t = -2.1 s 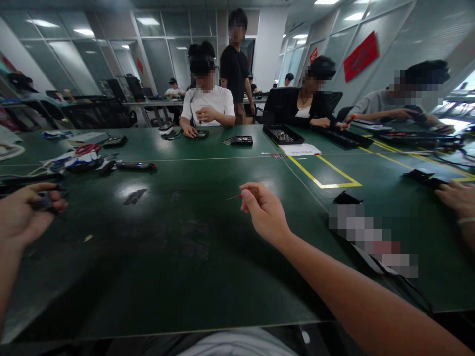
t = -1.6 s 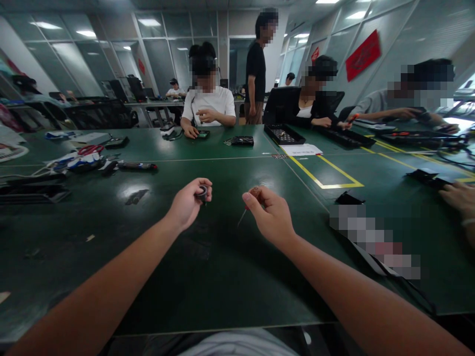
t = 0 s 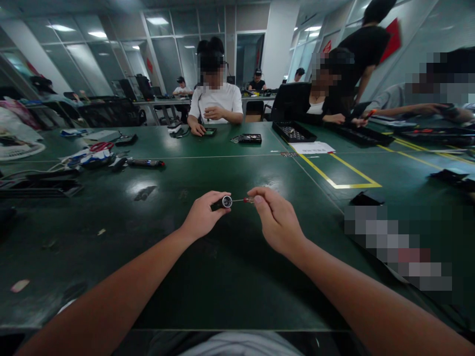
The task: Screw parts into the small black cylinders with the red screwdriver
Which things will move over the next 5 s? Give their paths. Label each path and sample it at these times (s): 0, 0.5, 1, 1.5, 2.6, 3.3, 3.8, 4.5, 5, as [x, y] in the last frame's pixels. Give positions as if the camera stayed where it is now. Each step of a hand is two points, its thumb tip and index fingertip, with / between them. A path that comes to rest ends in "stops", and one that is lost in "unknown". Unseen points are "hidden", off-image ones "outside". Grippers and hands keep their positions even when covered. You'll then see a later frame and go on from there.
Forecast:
red screwdriver: [249, 200] [248, 203] [247, 202] [247, 203] [247, 201] [249, 203] [250, 203] [250, 197] [261, 192]
right hand: [255, 196]/[247, 196] [253, 199]/[245, 192] [247, 203]/[244, 190] [249, 200]/[245, 188] [248, 202]/[245, 191] [254, 196]/[248, 199] [253, 195]/[247, 198] [252, 195]/[251, 192] [271, 180]/[266, 187]

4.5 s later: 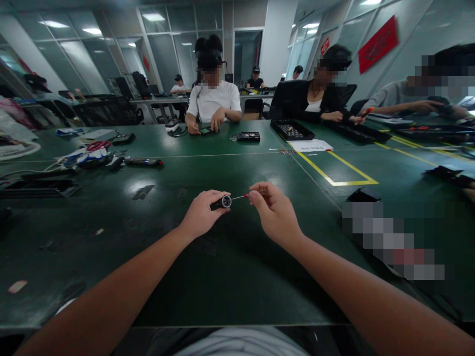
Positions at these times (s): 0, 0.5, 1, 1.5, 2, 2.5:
red screwdriver: [248, 195] [259, 189] [256, 191] [259, 191] [263, 186] [271, 181]
small black cylinder: [222, 203] [224, 202] [224, 203] [224, 202] [217, 190] [240, 202]
small round insert: hidden hidden [230, 202] [235, 202] [251, 207] [251, 207]
left hand: [228, 209]/[231, 196] [229, 208]/[233, 193] [228, 209]/[232, 194] [230, 210]/[232, 194] [222, 193]/[223, 183] [247, 210]/[247, 203]
right hand: [251, 192]/[249, 190] [269, 178]/[265, 185] [264, 183]/[259, 187] [266, 182]/[261, 186] [272, 180]/[266, 182] [285, 178]/[278, 176]

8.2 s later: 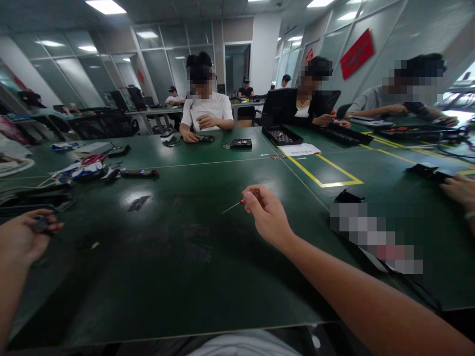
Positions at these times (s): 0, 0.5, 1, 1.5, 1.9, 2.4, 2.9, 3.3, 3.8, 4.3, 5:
red screwdriver: [242, 202] [244, 209] [245, 212] [247, 200] [247, 201] [244, 203] [243, 201] [243, 200] [242, 201] [247, 195] [249, 195]
small black cylinder: [42, 224] [199, 198] [217, 205] [227, 212] [227, 210] [226, 209] [224, 206] stops
left hand: [49, 223]/[50, 215] [199, 198]/[204, 191] [219, 203]/[224, 202] [234, 219]/[233, 210] [237, 216]/[237, 205] [237, 215]/[236, 206] [233, 210]/[231, 202] stops
right hand: [245, 192]/[242, 197] [244, 194]/[240, 200] [244, 195]/[241, 204] [253, 192]/[249, 194] [252, 195]/[249, 199] [253, 196]/[244, 202] [253, 195]/[243, 200] [249, 196]/[242, 192] [248, 199]/[244, 197] [255, 185]/[249, 190] [257, 187]/[252, 191]

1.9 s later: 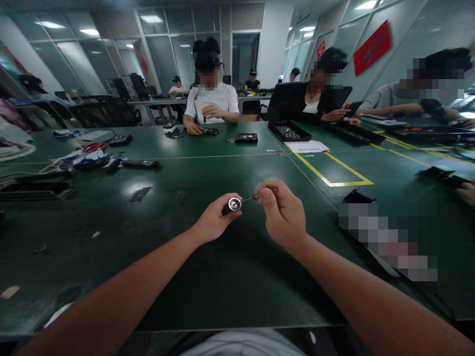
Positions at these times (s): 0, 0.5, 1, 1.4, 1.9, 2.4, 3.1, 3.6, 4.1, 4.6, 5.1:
left hand: [242, 212]/[242, 201] [242, 211]/[241, 201] [238, 206]/[237, 197] [237, 207]/[236, 197] [236, 206]/[235, 196] [234, 205]/[234, 195] [234, 207]/[236, 195] [236, 209]/[238, 197] stops
right hand: [262, 190]/[257, 194] [263, 192]/[252, 197] [263, 191]/[251, 196] [258, 192]/[250, 187] [256, 195]/[252, 193] [264, 180]/[257, 186] [267, 183]/[261, 186] [260, 186]/[256, 191] [263, 184]/[260, 188] [256, 189]/[253, 192] [259, 186]/[256, 191]

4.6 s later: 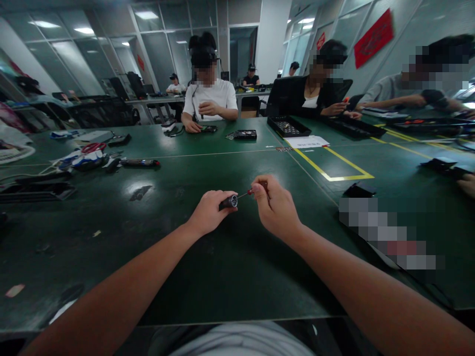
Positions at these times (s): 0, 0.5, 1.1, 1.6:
small round insert: hidden [234, 201] [237, 200] [239, 216]
left hand: [236, 208]/[238, 195] [236, 208]/[237, 196] [235, 207]/[236, 194] [232, 199]/[231, 186]
right hand: [254, 185]/[252, 188] [257, 182]/[255, 187] [258, 182]/[256, 185] [261, 179]/[259, 182]

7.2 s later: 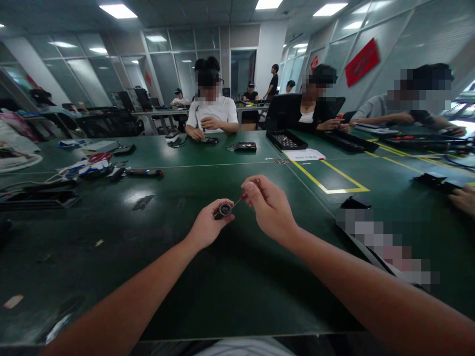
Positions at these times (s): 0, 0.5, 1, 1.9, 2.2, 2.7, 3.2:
red screwdriver: [243, 196] [245, 204] [245, 208] stops
right hand: [247, 187]/[242, 193] [249, 201]/[245, 200] [252, 199]/[244, 204] [251, 201]/[242, 202] [250, 202]/[243, 195] [249, 203]/[241, 191] [246, 205]/[241, 191]

